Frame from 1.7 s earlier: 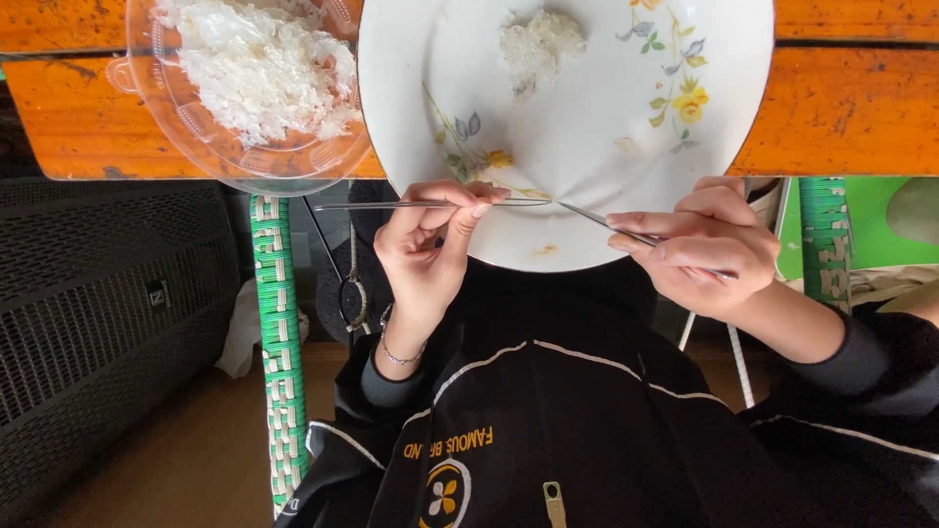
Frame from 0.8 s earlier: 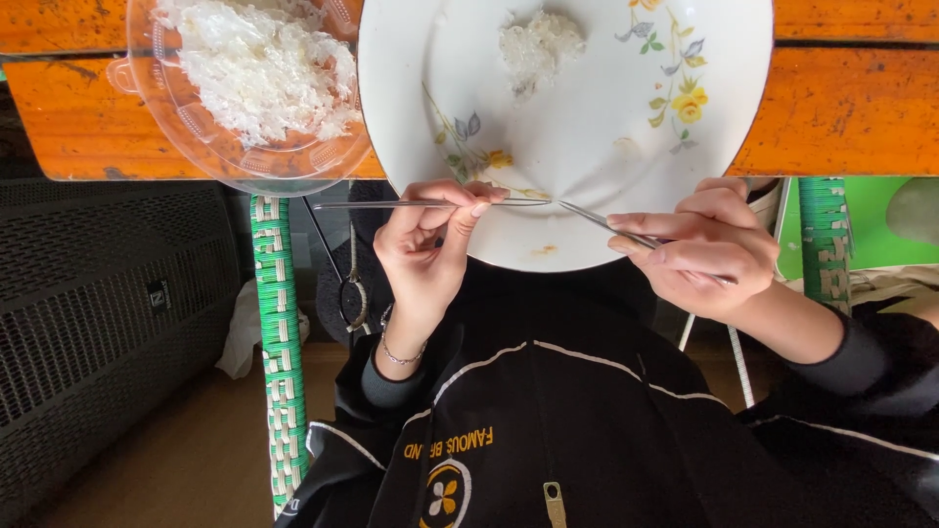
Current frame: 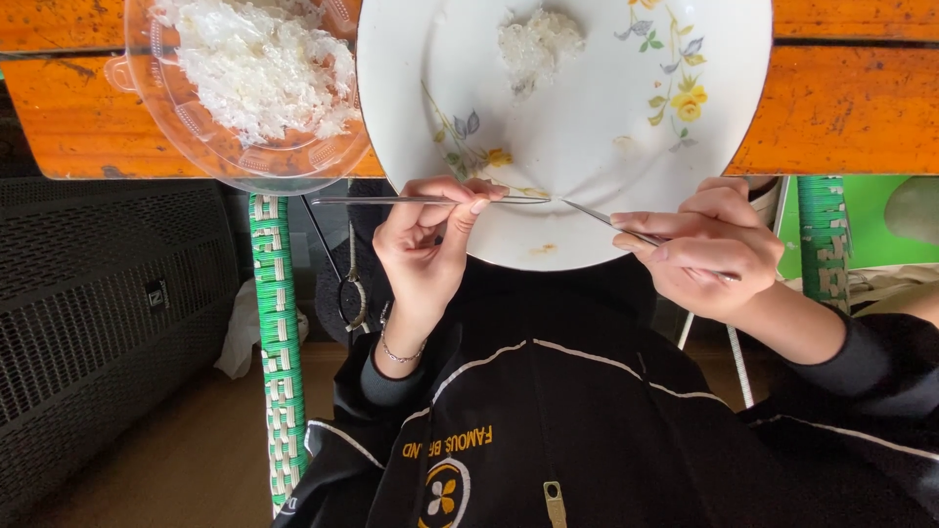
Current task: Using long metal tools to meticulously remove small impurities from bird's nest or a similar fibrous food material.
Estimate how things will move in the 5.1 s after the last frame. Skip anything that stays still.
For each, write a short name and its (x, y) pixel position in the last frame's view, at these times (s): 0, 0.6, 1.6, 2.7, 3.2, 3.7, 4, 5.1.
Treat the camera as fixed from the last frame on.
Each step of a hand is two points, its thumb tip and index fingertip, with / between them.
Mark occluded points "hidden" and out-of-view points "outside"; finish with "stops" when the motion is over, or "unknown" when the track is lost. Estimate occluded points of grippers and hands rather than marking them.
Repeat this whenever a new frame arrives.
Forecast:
long thin curved-tip metal tweezers: (431, 199) (440, 203) (439, 200) (438, 200) (409, 243) (418, 262) (429, 260) (428, 263)
straight pointed metal tweezers: (650, 239) (658, 228) (651, 234) (651, 234) (754, 253) (779, 329) (793, 332) (801, 336)
left hand: (478, 203)/(470, 206) (482, 206)/(480, 205) (484, 203)/(476, 206) (484, 201)/(478, 204) (458, 234)/(446, 242) (438, 265)/(409, 268) (445, 266)/(422, 267) (445, 267)/(418, 268)
right hand: (617, 243)/(665, 253) (624, 239)/(666, 242) (619, 242)/(665, 247) (619, 243)/(662, 248) (789, 310)/(808, 284) (888, 354)/(802, 305) (890, 364)/(842, 342) (910, 400)/(929, 387)

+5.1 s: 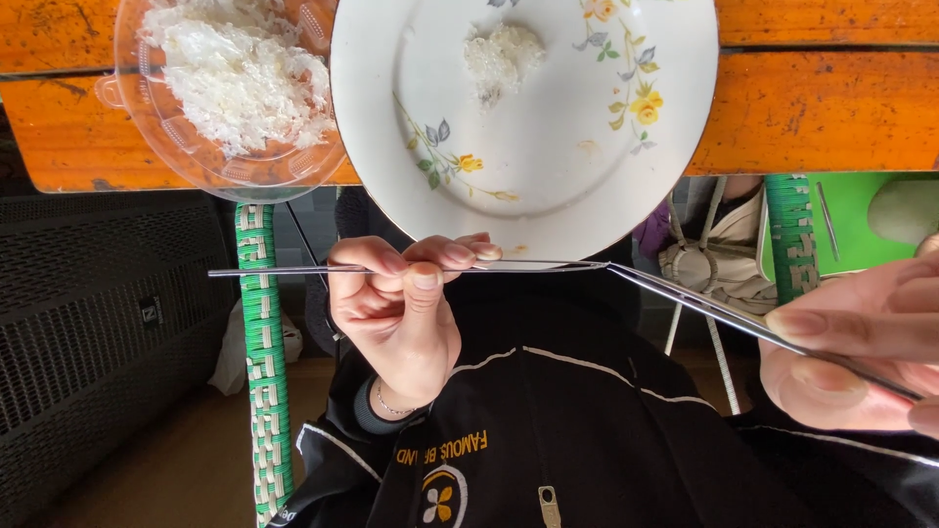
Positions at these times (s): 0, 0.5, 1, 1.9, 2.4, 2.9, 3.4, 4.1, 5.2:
long thin curved-tip metal tweezers: (408, 268) (406, 270) (407, 269) (404, 269) (405, 270) (404, 269) (411, 256) (415, 252) (388, 244)
straight pointed metal tweezers: (764, 331) (763, 330) (764, 329) (764, 328) (762, 323) (772, 313) (781, 248) (775, 250) (835, 12)
left hand: (424, 271)/(399, 274) (422, 272)/(398, 275) (424, 270)/(399, 276) (423, 271)/(399, 276) (425, 271)/(401, 276) (423, 268)/(399, 272) (426, 259)/(405, 262) (425, 253)/(406, 257) (399, 243)/(379, 248)
right hand: (865, 388)/(882, 375) (864, 367)/(848, 353) (877, 351)/(827, 330) (894, 334)/(859, 353) (872, 327)/(843, 345) (865, 333)/(826, 334) (862, 244)/(807, 252) (859, 248)/(803, 250) (925, 24)/outside

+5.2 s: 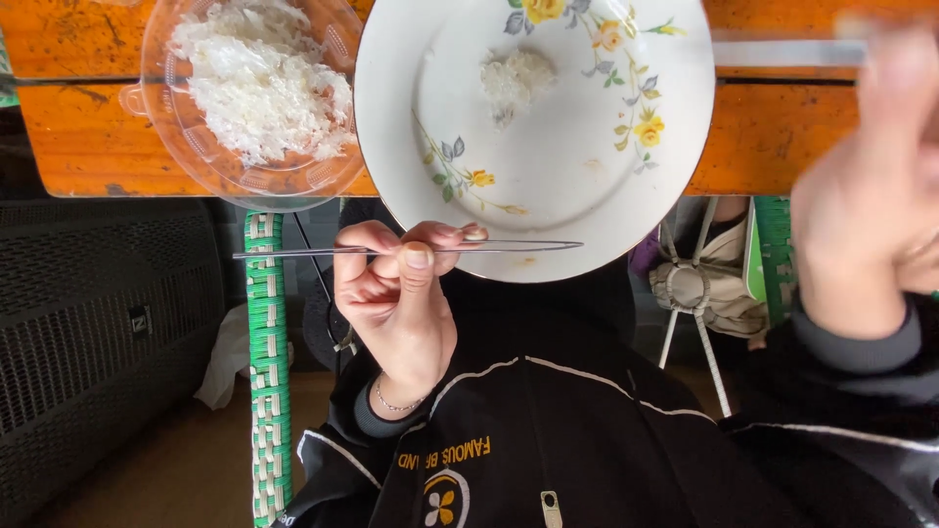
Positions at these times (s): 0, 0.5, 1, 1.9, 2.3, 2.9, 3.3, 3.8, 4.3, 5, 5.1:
long thin curved-tip metal tweezers: (408, 251) (347, 243) (344, 235) (368, 260) (368, 267) (245, 285) (32, 399) (41, 391) (310, 248) (377, 226) (371, 229)
straight pointed metal tweezers: (814, 53) hidden hidden (710, 225) (711, 220) (627, 147) (240, 53) outside (658, 146) (617, 238) (610, 235)
left hand: (419, 250)/(398, 255) (347, 239)/(333, 240) (333, 235)/(326, 228) (354, 268)/(353, 256) (366, 273)/(360, 262) (225, 305)/(214, 285) outside (14, 417)/(23, 388) (359, 242)/(347, 243) (423, 220)/(417, 223) (418, 222)/(412, 223)

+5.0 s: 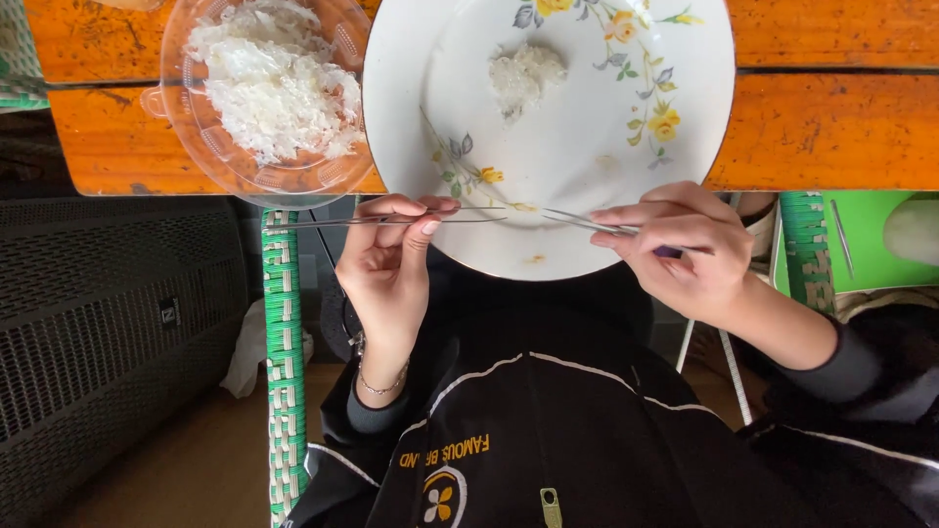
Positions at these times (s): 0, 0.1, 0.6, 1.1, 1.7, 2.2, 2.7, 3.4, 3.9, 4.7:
long thin curved-tip metal tweezers: (386, 220) (380, 223) (345, 230) (333, 232) (335, 232) (335, 233) (286, 249) (179, 288) (238, 257) (231, 263)
straight pointed metal tweezers: (629, 232) (622, 229) (591, 229) (585, 226) (620, 229) (609, 245) (620, 215) (548, 76) (642, 249) (609, 208)
left hand: (431, 214)/(425, 217) (426, 216)/(420, 217) (394, 219)/(386, 221) (383, 220)/(373, 223) (379, 221)/(366, 224) (378, 221)/(367, 224) (325, 234)/(313, 240) (210, 265)/(199, 273) (272, 237)/(259, 241) (260, 244)/(248, 248)
right hand: (598, 232)/(632, 245) (594, 231)/(625, 243) (566, 228)/(592, 243) (562, 228)/(587, 242) (589, 239)/(623, 241) (586, 250)/(617, 256) (589, 220)/(619, 234) (510, 82)/(558, 70) (616, 247)/(648, 264) (581, 205)/(601, 220)

